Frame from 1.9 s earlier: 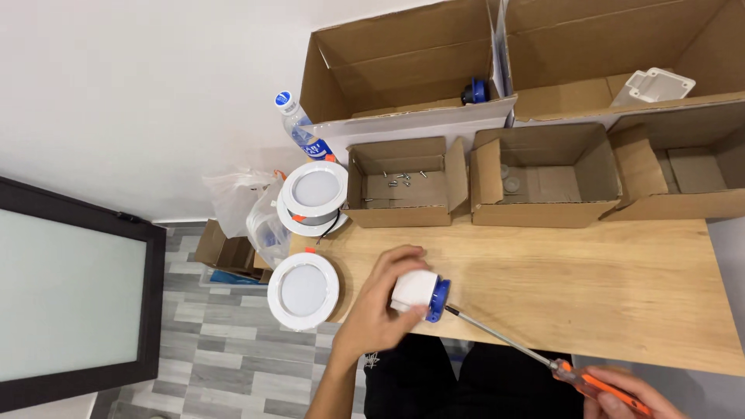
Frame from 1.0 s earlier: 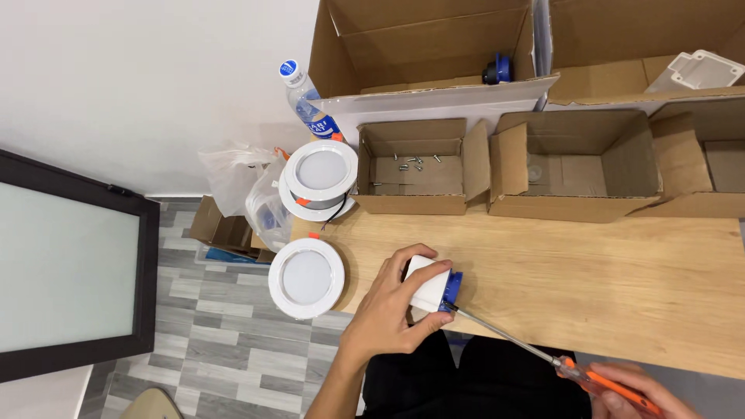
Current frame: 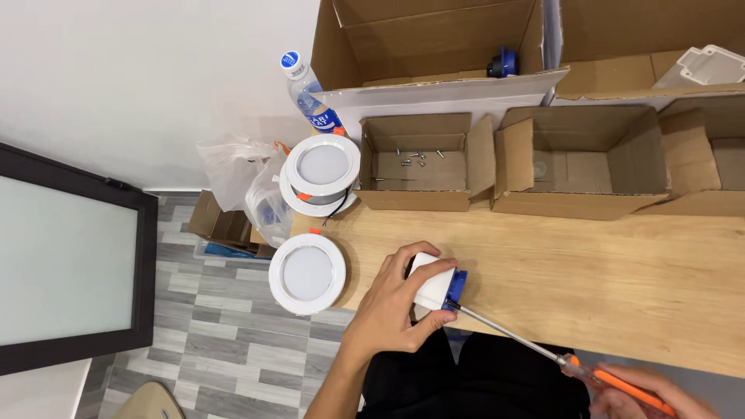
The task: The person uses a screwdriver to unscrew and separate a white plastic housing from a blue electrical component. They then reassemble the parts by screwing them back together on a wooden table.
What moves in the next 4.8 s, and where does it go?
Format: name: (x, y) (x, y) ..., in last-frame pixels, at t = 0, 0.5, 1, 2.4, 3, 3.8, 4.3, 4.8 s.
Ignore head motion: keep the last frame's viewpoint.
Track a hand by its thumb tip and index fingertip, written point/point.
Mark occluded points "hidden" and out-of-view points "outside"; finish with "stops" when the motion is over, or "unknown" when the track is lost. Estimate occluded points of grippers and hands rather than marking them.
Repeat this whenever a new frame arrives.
orange-handled screwdriver: (566, 362) (567, 354) (573, 357) (575, 353) (579, 353) (581, 358) (577, 354) (575, 352)
left hand: (453, 313)/(452, 264) (452, 312)/(451, 264) (452, 313)/(451, 263) (457, 314)/(461, 279) stops
right hand: (612, 390)/(601, 370) (602, 411)/(603, 359) (606, 386)/(610, 360) (609, 395)/(625, 340) (616, 383)/(618, 365) (625, 401)/(625, 372) (618, 378)/(605, 356) (617, 403)/(614, 340)

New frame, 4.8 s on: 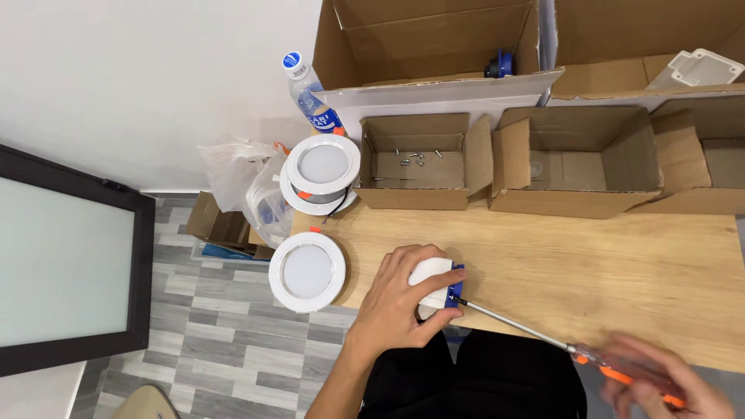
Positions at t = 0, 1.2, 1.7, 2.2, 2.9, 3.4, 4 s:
orange-handled screwdriver: (573, 349) (578, 349) (577, 349) (582, 349) (588, 348) (591, 330) (591, 296)
left hand: (459, 308)/(461, 276) (459, 308)/(461, 276) (458, 309)/(460, 275) (459, 309)/(461, 275) (459, 311)/(462, 276) (464, 298)/(459, 272) (382, 189)/(415, 169)
right hand: (615, 399)/(611, 337) (612, 380)/(619, 356) (623, 377)/(602, 348) (624, 372)/(639, 360) (629, 377)/(631, 370) (627, 360)/(637, 350) (633, 329)/(641, 317)

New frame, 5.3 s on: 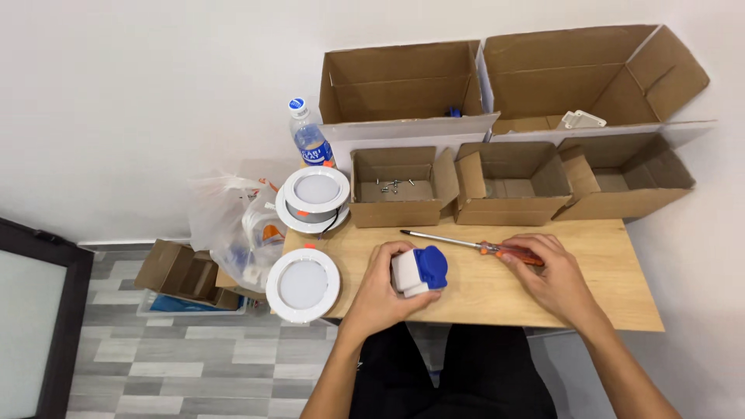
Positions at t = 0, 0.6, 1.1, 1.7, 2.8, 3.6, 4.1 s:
white plastic housing: (407, 272) (430, 278) (431, 275) (441, 264) (414, 249) stops
blue socket with flip lid: (432, 268) (432, 268) (437, 265) (472, 262) (494, 282) stops
left hand: (435, 302)/(408, 254) (442, 304)/(417, 237) (439, 298)/(416, 235) (457, 297)/(432, 233) (512, 296)/(498, 242) (503, 297)/(492, 246) (495, 299)/(494, 255)
right hand: (503, 259)/(500, 245) (496, 265)/(496, 244) (430, 288)/(422, 251) (478, 229)/(443, 254) (497, 258)/(474, 264) (500, 267)/(490, 261) (498, 268)/(493, 271)

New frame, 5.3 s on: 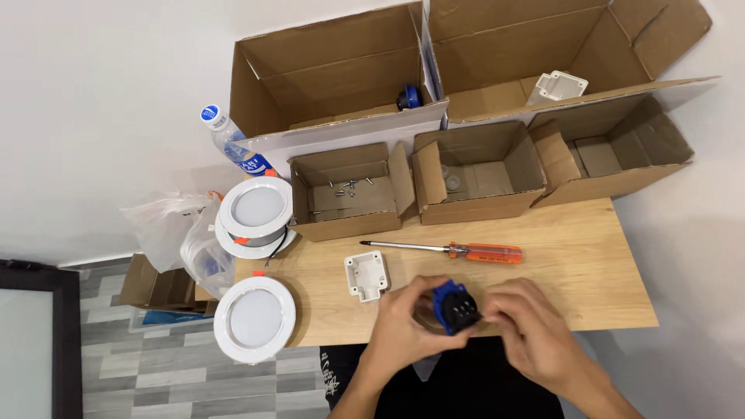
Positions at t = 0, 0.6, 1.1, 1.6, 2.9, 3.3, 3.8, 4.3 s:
blue socket with flip lid: (455, 307) (452, 299) (451, 292) (455, 276) (463, 283) stops
thin black gasket: (480, 314) (576, 224) (588, 196) (599, 170) stops
left hand: (474, 338)/(454, 280) (468, 321)/(455, 272) (459, 314)/(448, 263) (465, 296)/(451, 248) (471, 312)/(448, 254) (468, 308)/(448, 252) (469, 310)/(447, 253) (468, 310)/(448, 260)
right hand: (491, 309)/(483, 309) (624, 227)/(621, 228) (627, 149)/(629, 143) (457, 295)/(463, 251) (484, 280)/(461, 260) stops

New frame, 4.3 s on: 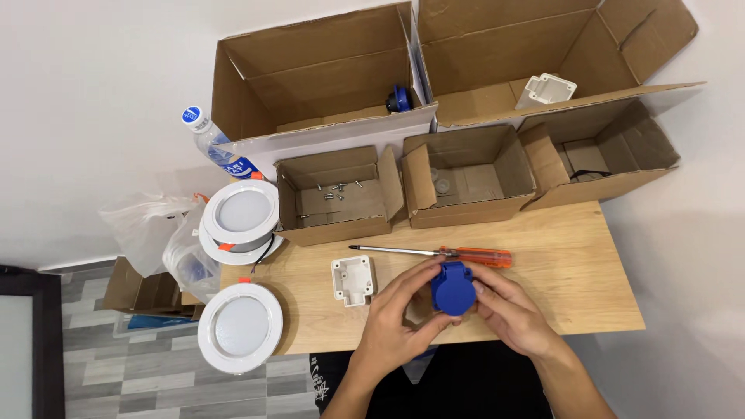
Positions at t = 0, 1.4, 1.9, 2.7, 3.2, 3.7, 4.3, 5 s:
blue socket with flip lid: (453, 289) (437, 303) (437, 302) (439, 304) (442, 301) (449, 297) (441, 307) (442, 307)
left hand: (459, 317)/(438, 266) (422, 279)/(412, 305) (420, 280)/(418, 302) (421, 283)/(425, 295) (429, 288)/(420, 297) (439, 296)/(424, 300) (412, 280)/(412, 267) (408, 279)/(419, 260)
right hand: (476, 287)/(457, 263) (455, 299)/(432, 292) (457, 296)/(432, 287) (459, 297)/(437, 284) (461, 296)/(438, 279) (458, 306)/(435, 283) (451, 326)/(434, 283) (452, 331)/(434, 288)

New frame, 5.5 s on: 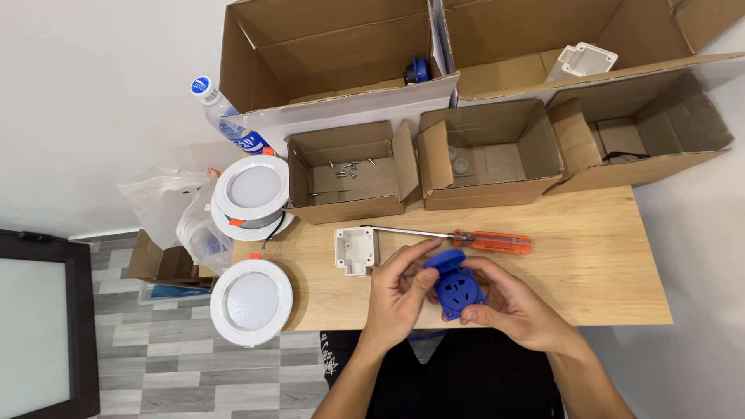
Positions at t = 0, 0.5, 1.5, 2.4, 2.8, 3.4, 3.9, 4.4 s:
blue socket with flip lid: (456, 287) (461, 277) (466, 272) (460, 272) stops
left hand: (432, 268)/(437, 242) (446, 285)/(452, 253) (452, 289)/(453, 248) (456, 298)/(456, 246) (463, 299)/(451, 248) (465, 299)/(447, 251) stops
right hand: (462, 313)/(451, 268) (466, 307)/(461, 252) (477, 295)/(479, 244) (466, 298)/(472, 243) (465, 298)/(471, 244) (467, 298)/(471, 245) (469, 296)/(472, 243) (472, 291)/(470, 243)

